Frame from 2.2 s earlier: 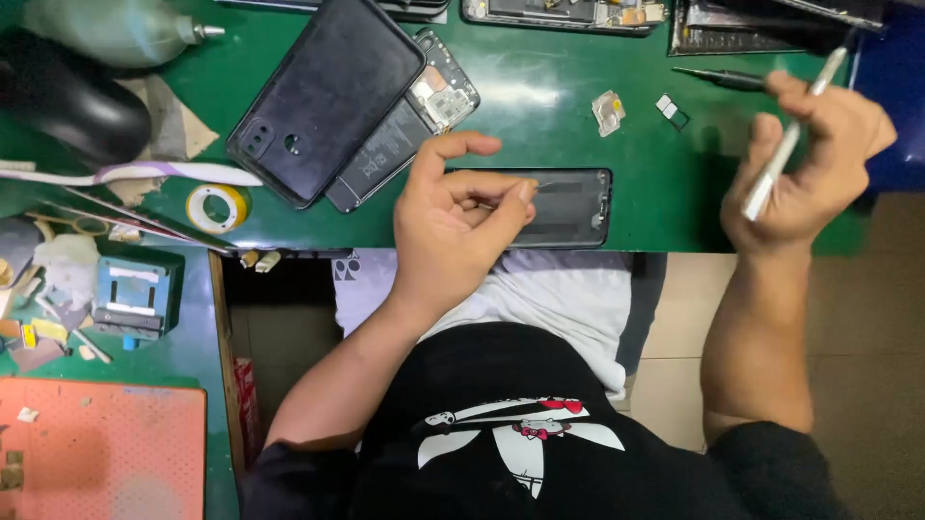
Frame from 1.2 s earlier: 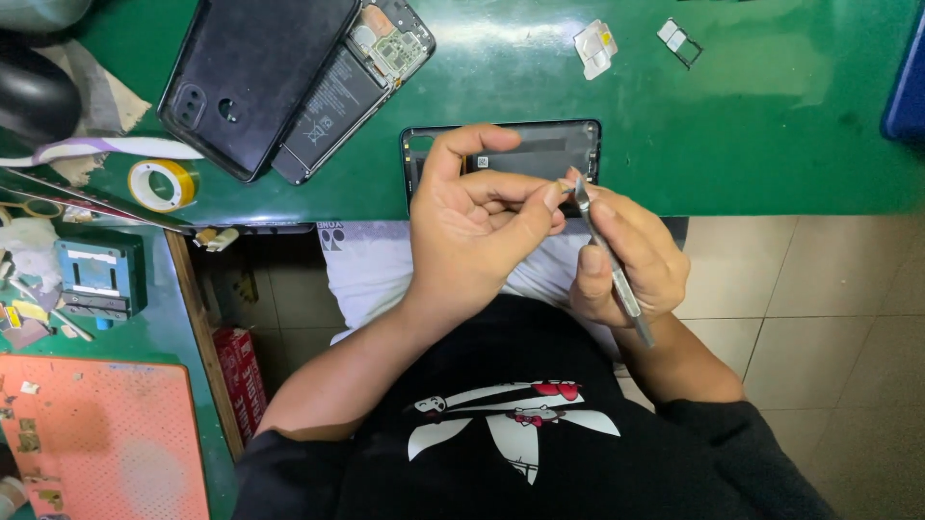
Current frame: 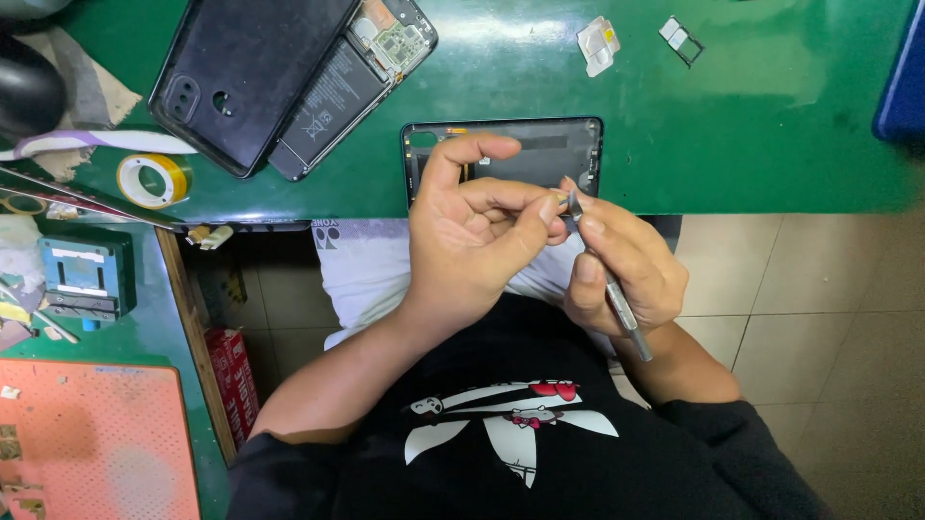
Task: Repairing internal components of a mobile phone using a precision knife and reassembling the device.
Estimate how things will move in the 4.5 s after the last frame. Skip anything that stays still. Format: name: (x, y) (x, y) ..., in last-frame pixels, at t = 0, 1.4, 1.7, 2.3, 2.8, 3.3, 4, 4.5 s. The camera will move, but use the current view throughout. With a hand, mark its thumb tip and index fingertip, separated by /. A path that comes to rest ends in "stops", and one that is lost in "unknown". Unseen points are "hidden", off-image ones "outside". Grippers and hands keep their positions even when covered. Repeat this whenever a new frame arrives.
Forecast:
silver precision knife: (610, 279) (605, 289) (618, 288) (612, 290) (614, 290) (608, 293) stops
tiny phone component strip: (562, 198) (560, 204) (563, 204) (560, 205) (560, 209) (559, 215) stops
left hand: (553, 209)/(516, 159) (550, 216)/(512, 165) (549, 215)/(507, 159) (547, 218)/(502, 162) (549, 221)/(502, 164) (550, 223)/(505, 167) stops
right hand: (591, 258)/(587, 223) (585, 271)/(577, 236) (604, 268)/(597, 235) (593, 268)/(589, 234) (598, 273)/(594, 236) (592, 275)/(588, 241) stops

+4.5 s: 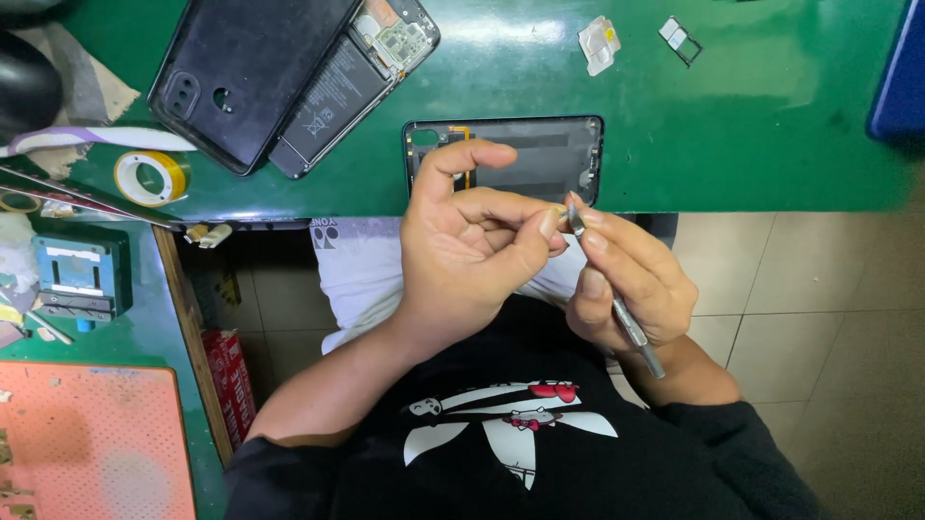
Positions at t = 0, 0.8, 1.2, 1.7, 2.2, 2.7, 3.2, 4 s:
left hand: (553, 226)/(508, 166) (552, 231)/(505, 166) (549, 219)/(506, 128) (546, 220)/(493, 113) (542, 222)/(475, 105) (546, 224)/(466, 99) (546, 226)/(462, 101) (549, 226)/(469, 102)

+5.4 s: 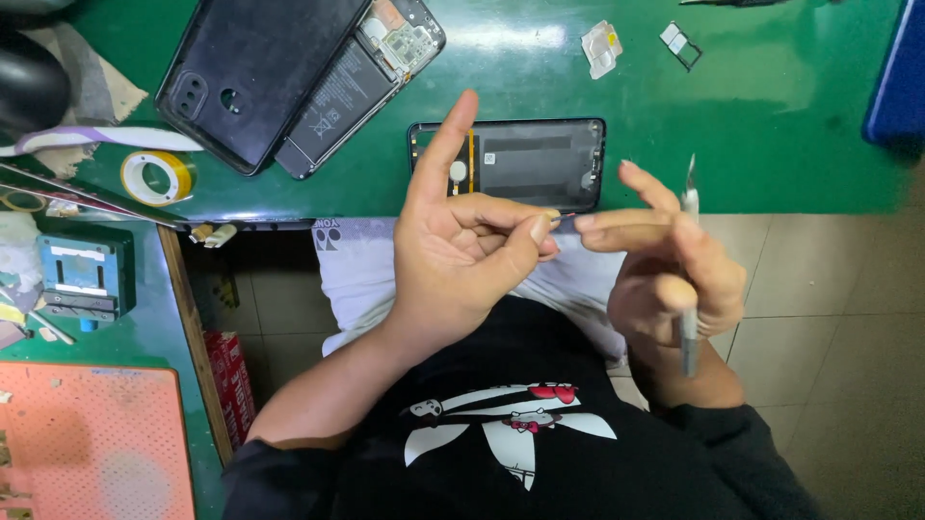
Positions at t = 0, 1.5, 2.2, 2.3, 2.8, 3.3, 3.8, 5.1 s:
silver precision knife: (689, 267) (639, 269) (621, 288) (619, 287) (620, 290) (614, 300) stops
left hand: (544, 225)/(463, 105) (546, 222)/(479, 103) (555, 225)/(493, 112) (555, 226)/(492, 109) (554, 224)/(492, 112) (558, 232)/(496, 113) (558, 232)/(489, 112) (556, 235)/(486, 116)
right hand: (678, 305)/(690, 230) (627, 275)/(656, 212) (607, 272)/(596, 243) (605, 271)/(592, 242) (607, 274)/(593, 243) (601, 287)/(584, 255) stops

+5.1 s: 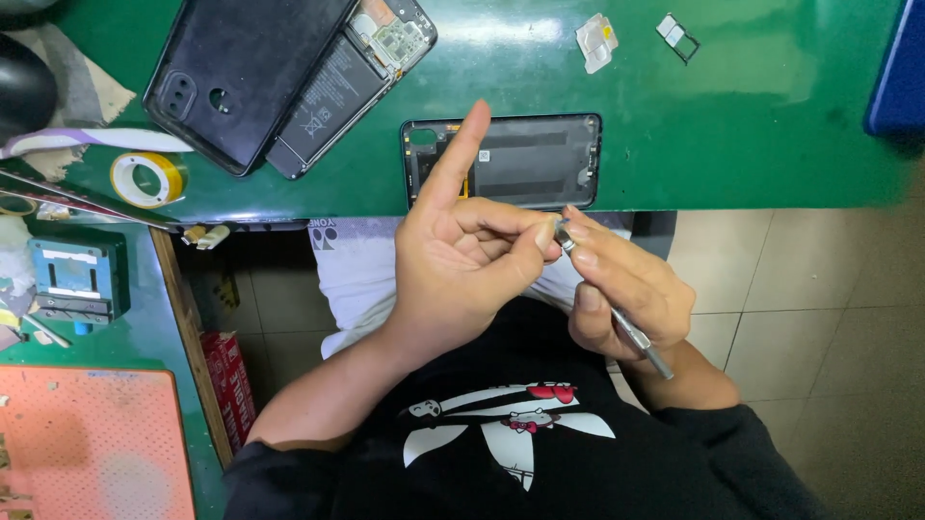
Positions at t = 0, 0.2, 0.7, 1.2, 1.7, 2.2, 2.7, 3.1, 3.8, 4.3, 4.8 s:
silver precision knife: (610, 302) (616, 300) (615, 302) (612, 302) (610, 304) (611, 304) (606, 305) (680, 279) (659, 232) (605, 290) (611, 283)
tiny phone component strip: (555, 225) (557, 225) (555, 227) (557, 229) (556, 229) (556, 229) (550, 226) (557, 223) (559, 215) (550, 203) (554, 206)
left hand: (549, 234)/(477, 114) (547, 232)/(471, 114) (549, 235)/(468, 113) (550, 241)/(469, 116) (551, 240)/(473, 118) (547, 237)/(471, 118) (544, 239)/(469, 119) (545, 232)/(459, 113) (555, 227)/(473, 105) (545, 210)/(452, 94) (547, 215)/(459, 98)
right hand: (594, 291)/(579, 258) (598, 285)/(589, 250) (597, 288)/(585, 253) (594, 290)/(585, 256) (595, 292)/(587, 258) (596, 291)/(584, 257) (588, 289)/(574, 257) (672, 297)/(695, 269) (613, 239)/(629, 205) (591, 276)/(578, 243) (604, 276)/(588, 236)

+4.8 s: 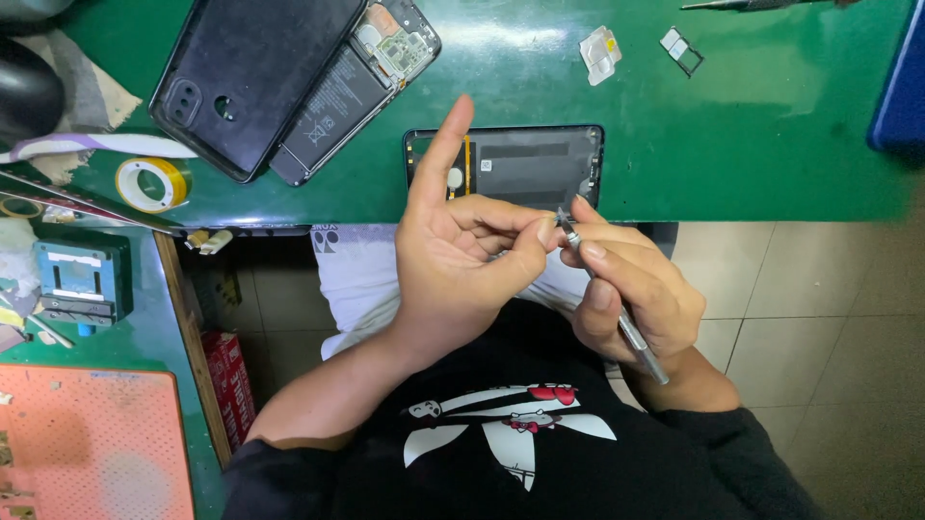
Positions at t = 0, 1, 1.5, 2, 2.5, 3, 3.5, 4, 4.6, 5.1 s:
silver precision knife: (611, 298) (605, 306) (604, 305) (603, 310) (600, 316) (617, 317) (640, 260) (642, 261) (644, 267) (623, 268)
tiny phone component strip: (556, 220) (551, 223) (549, 224) (549, 226) (547, 228) (548, 227) (564, 232) (566, 236) (569, 230) (563, 237)
left hand: (549, 229)/(464, 110) (546, 234)/(465, 116) (544, 236)/(463, 118) (545, 236)/(466, 116) (539, 236)/(466, 124) (538, 235)/(468, 122) (550, 246)/(486, 125) (555, 253)/(487, 122) (549, 240)/(487, 125) (547, 249)/(494, 126)
right hand: (605, 291)/(589, 250) (598, 292)/(578, 259) (598, 290)/(580, 256) (596, 293)/(580, 260) (596, 299)/(574, 264) (621, 309)/(597, 272) (584, 238)/(604, 240) (587, 238)/(608, 235) (607, 261)/(630, 232) (582, 241)/(591, 235)

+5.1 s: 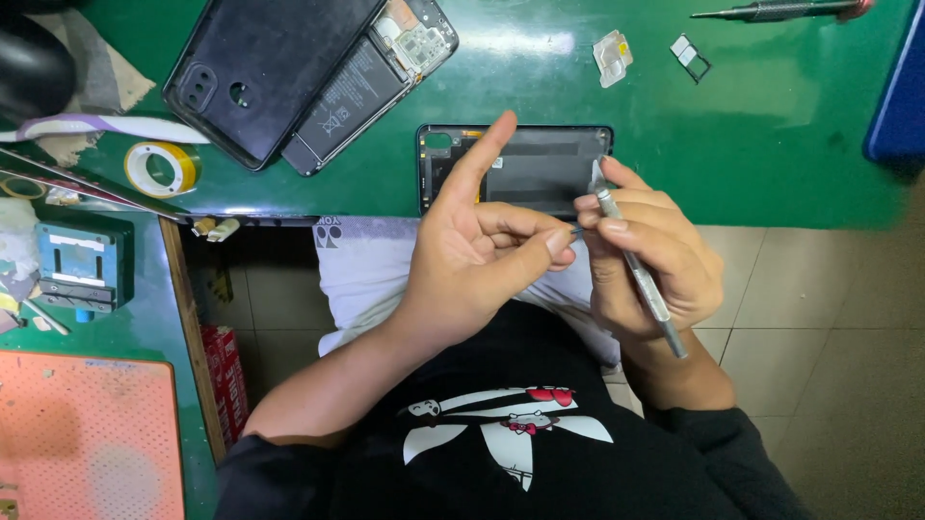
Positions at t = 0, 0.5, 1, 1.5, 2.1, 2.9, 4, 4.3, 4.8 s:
silver precision knife: (636, 261) (631, 262) (633, 265) (635, 273) (628, 268) (626, 266) (612, 309) stops
tiny phone component strip: (577, 231) (568, 236) (568, 238) (570, 242) (565, 244) (563, 240) (558, 230) stops
left hand: (561, 242)/(509, 121) (552, 243)/(492, 117) (550, 252)/(487, 122) (553, 253)/(484, 121) (550, 257)/(487, 123) (553, 250)/(493, 123) (554, 238)/(488, 117) (553, 238)/(482, 118) (550, 242)/(480, 122)
right hand: (595, 234)/(605, 229) (588, 235)/(596, 226) (590, 235)/(600, 228) (591, 246)/(602, 239) (584, 242)/(594, 230) (579, 241)/(579, 227) (595, 295)/(592, 266) stops

